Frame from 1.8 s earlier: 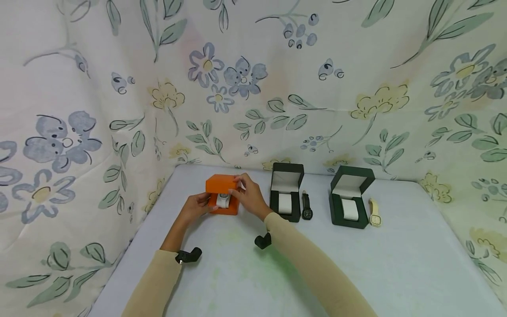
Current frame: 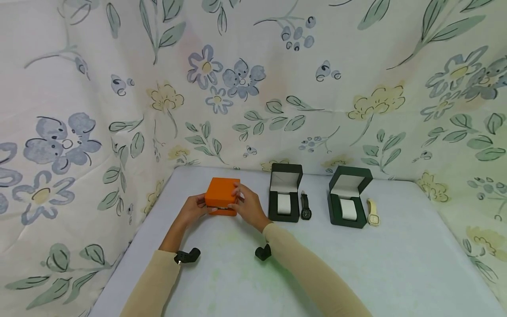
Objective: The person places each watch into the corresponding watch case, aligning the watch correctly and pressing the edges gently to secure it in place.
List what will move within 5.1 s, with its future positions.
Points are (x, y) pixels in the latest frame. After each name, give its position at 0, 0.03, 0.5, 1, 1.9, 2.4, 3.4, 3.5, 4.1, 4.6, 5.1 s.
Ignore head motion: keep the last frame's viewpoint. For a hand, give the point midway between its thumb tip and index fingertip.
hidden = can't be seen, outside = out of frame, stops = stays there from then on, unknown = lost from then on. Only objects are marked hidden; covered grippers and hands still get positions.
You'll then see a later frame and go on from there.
left hand: (213, 202) (213, 202) (213, 202) (212, 201) (219, 191) (231, 194) (258, 203) (260, 203) (268, 203) (272, 202) (277, 203)
right hand: (229, 201) (229, 202) (228, 203) (229, 204) (244, 203) (257, 207) (280, 207) (282, 206) (297, 197) (305, 197) (309, 202)

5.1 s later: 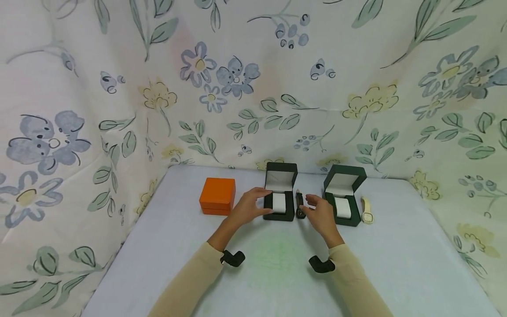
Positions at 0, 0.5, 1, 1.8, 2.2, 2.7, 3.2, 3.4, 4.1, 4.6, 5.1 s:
black wristwatch: (300, 212) (303, 209) (301, 207) (299, 207) (298, 203) (304, 195) (304, 194) (303, 193) (304, 176) hidden hidden
right hand: (304, 201) (302, 207) (301, 212) (301, 211) (301, 207) (304, 200) (302, 199) (303, 197) (299, 194) (292, 199) (285, 200)

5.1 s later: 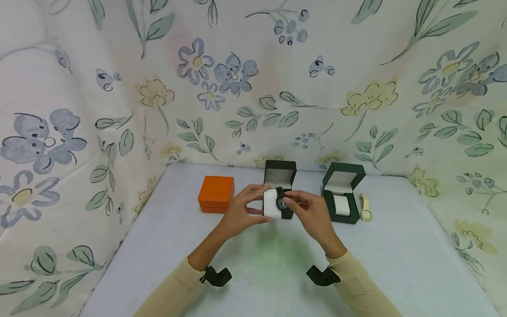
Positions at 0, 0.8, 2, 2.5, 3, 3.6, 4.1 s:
black wristwatch: (281, 203) (282, 198) (285, 193) stops

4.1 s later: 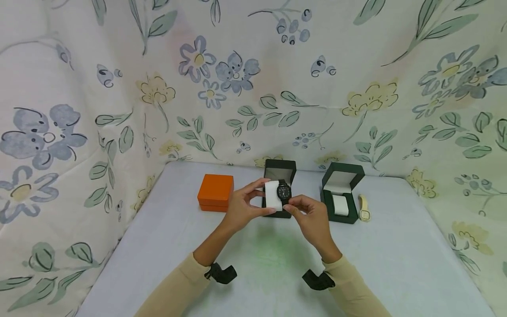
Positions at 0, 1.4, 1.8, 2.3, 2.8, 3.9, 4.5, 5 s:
white watch cushion: (273, 196) (276, 201) (276, 201) (275, 205) stops
left hand: (271, 195) (271, 200) (272, 200) (273, 204) stops

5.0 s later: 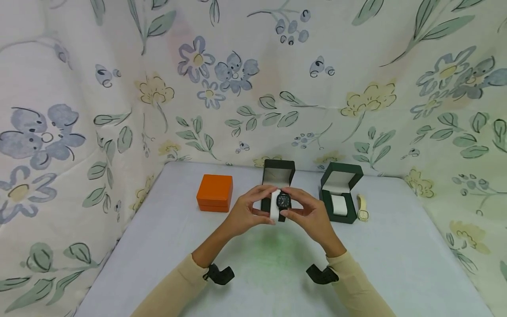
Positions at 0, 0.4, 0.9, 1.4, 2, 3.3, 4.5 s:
black wristwatch: (283, 202) (283, 203) (281, 203) (280, 203) (281, 203) (282, 202) (278, 190)
white watch cushion: (278, 205) (279, 205) (279, 205) (278, 205) (278, 205) (280, 205) (278, 194)
left hand: (276, 206) (277, 205) (275, 205) (274, 205) (274, 206) (276, 204) (275, 192)

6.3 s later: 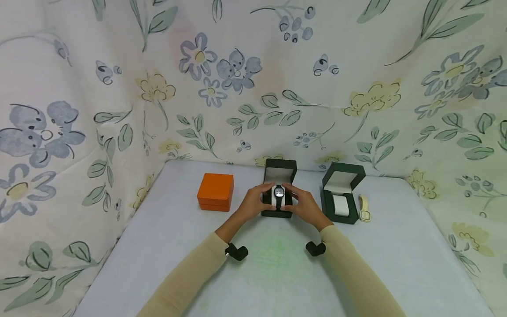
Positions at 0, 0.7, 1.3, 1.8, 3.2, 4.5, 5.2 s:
right hand: (282, 197) (281, 198) (281, 198) (281, 198) (288, 158) (286, 169) (286, 178)

